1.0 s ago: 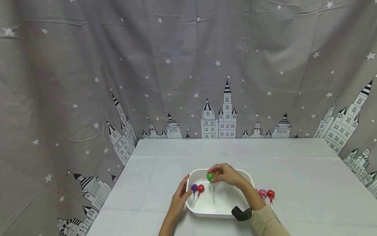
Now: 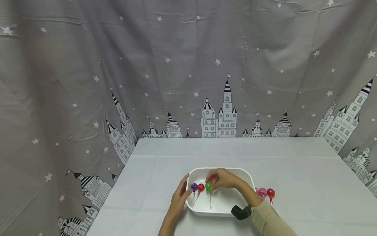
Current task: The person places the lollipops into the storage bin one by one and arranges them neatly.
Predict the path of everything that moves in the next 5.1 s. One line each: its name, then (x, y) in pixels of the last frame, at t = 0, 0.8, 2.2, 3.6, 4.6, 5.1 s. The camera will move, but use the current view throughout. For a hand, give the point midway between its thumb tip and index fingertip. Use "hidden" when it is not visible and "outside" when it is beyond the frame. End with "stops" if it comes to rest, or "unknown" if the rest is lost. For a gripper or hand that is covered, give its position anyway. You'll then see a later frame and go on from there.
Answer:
right hand: (202, 186) (202, 188) (202, 186) (203, 186) (206, 182) (218, 174)

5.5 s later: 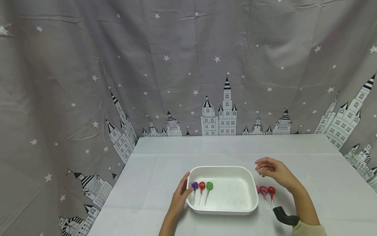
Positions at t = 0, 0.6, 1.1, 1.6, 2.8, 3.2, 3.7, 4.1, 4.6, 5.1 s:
red lollipop: (272, 193) (272, 193) (272, 192) (272, 192) (270, 181) (266, 178) (260, 176) (248, 171) (228, 173) (217, 177)
right hand: (249, 167) (265, 182) (262, 188) (262, 189) (262, 179) (257, 174) (253, 172) (240, 168) (220, 171) (209, 174)

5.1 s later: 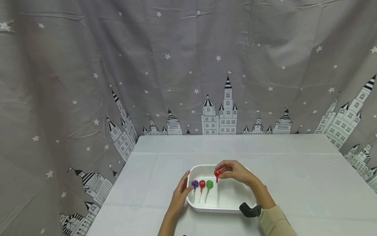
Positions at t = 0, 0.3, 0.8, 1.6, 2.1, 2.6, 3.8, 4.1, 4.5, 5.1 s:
red lollipop: (217, 176) (217, 178) (218, 184) stops
right hand: (210, 173) (209, 176) (210, 181) (211, 183) (210, 183) (210, 183) (254, 169) (260, 179) (260, 185) (256, 187)

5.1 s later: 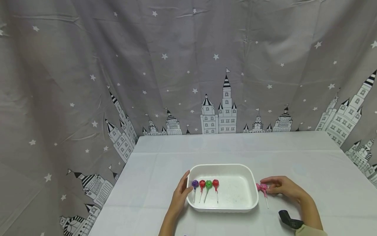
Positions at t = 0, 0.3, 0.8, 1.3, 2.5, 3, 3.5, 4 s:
pink lollipop: (264, 189) (264, 190) (268, 189) (264, 178) (226, 177) (224, 180) (224, 183) (224, 185)
right hand: (256, 186) (256, 186) (260, 185) (257, 175) (219, 173) (217, 177) (217, 180) (217, 182)

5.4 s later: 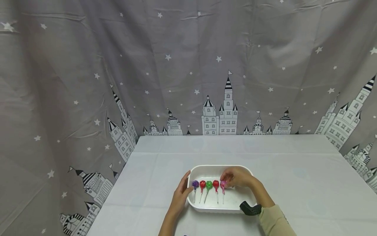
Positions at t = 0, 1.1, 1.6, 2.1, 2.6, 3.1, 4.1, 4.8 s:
pink lollipop: (259, 189) (259, 189) (259, 189) (259, 189) (259, 189) (259, 189) (260, 189) (259, 175)
right hand: (217, 183) (216, 184) (217, 183) (222, 176) (248, 171) (251, 185) (251, 187) (250, 171)

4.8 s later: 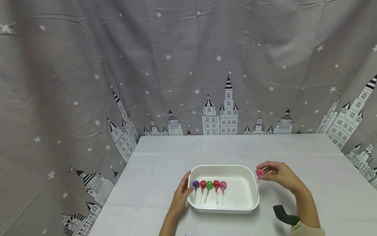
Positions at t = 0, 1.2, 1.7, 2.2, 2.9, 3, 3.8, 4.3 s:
pink lollipop: (259, 175) (230, 180) (230, 178) (230, 177) (231, 184) stops
right hand: (250, 171) (221, 176) (221, 175) (221, 174) (223, 183) stops

